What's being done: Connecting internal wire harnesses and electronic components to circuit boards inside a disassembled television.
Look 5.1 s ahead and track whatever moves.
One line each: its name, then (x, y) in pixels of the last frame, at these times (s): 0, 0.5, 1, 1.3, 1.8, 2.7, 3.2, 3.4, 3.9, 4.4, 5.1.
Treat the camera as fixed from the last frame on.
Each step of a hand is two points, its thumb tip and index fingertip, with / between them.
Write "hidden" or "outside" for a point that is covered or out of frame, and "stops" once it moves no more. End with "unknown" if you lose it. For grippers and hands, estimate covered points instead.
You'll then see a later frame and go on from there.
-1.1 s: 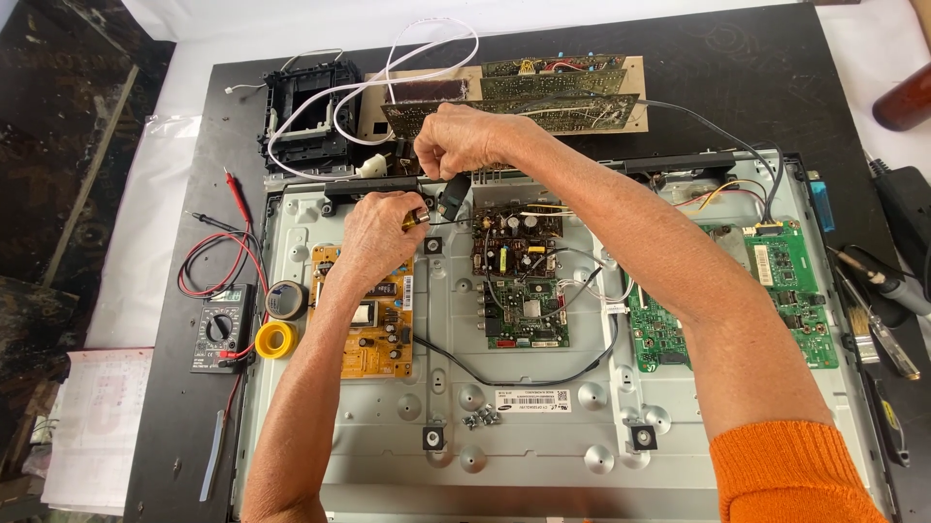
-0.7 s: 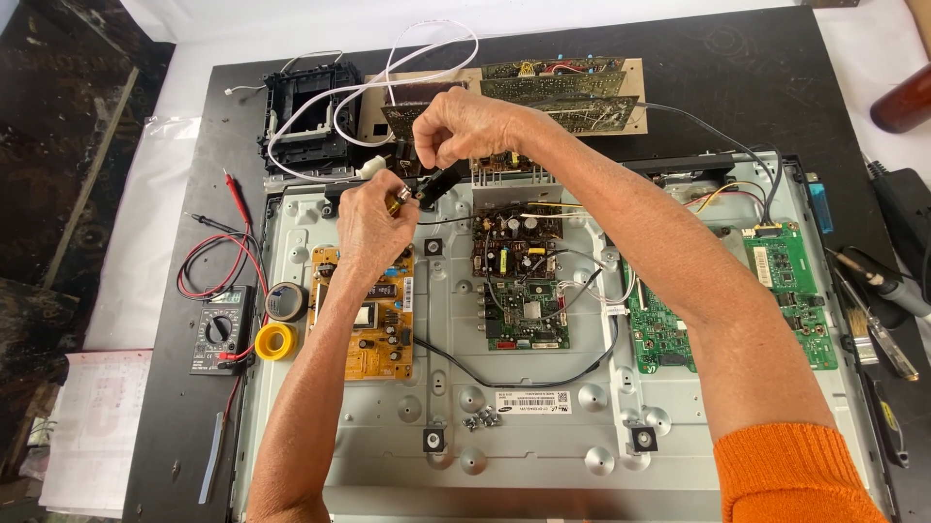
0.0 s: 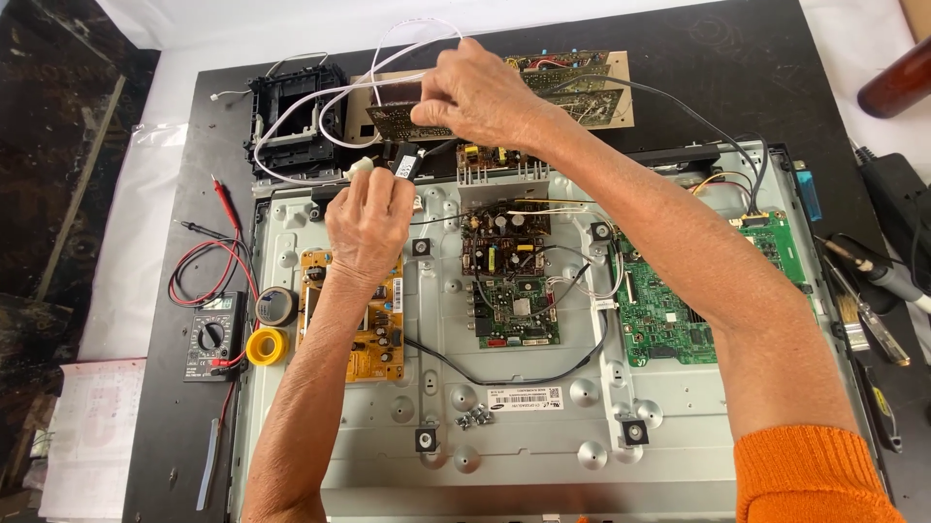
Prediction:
yellow lighter: (394, 207) (402, 213) (408, 229) (405, 223) stops
small black module with white label: (407, 163) (418, 168) (428, 171) (435, 193) (432, 200) stops
long black cable: (647, 89) (644, 84) (652, 67) (651, 58) stops
left hand: (366, 179)/(395, 196) (391, 193)/(396, 197) (397, 236)/(411, 221) (405, 229)/(409, 221) (404, 224)/(409, 217) (418, 223)/(419, 207) stops
right hand: (414, 115)/(440, 123) (421, 152)/(429, 164) (444, 150)/(447, 164) (435, 177)/(424, 177) (428, 187)/(427, 177) (432, 181)/(433, 179) (433, 179)/(432, 173) (433, 179)/(434, 175) (433, 159)/(447, 160) (516, 133)/(518, 133) (428, 191)/(428, 180)

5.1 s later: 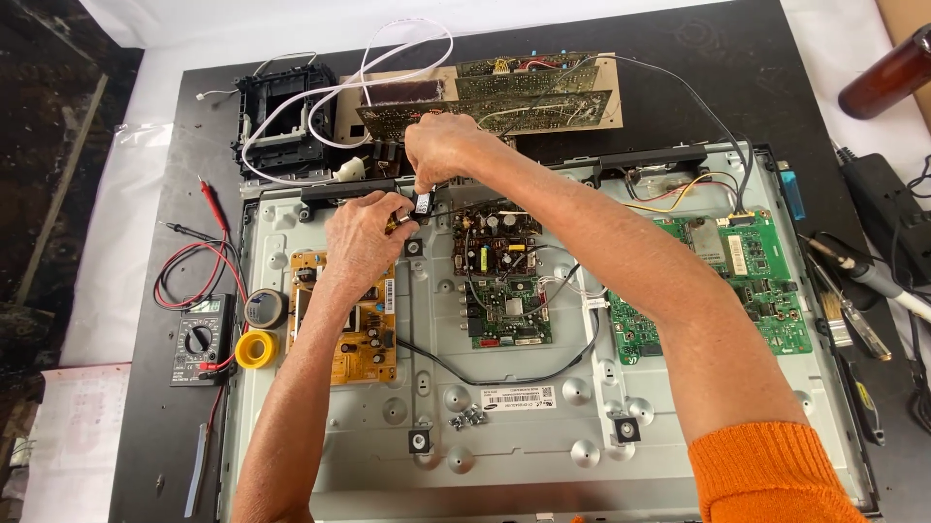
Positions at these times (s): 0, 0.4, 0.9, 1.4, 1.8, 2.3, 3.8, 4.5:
yellow lighter: (396, 219) (396, 219) (399, 220) (402, 218) (404, 218) (403, 218) (377, 196) (107, 414)
left hand: (411, 223)/(410, 208) (415, 222)/(414, 201) (419, 222)/(421, 201) (423, 222)/(418, 204) (422, 227)/(423, 208) (425, 225)/(422, 207) (401, 197)/(405, 180) (128, 411)/(104, 383)
right hand: (419, 191)/(419, 181) (420, 187)/(417, 181) (452, 139)/(458, 148) (565, 187)/(574, 185) (572, 208)/(570, 213) (574, 195)/(577, 190) (555, 177)/(554, 179) (707, 319)/(692, 297)

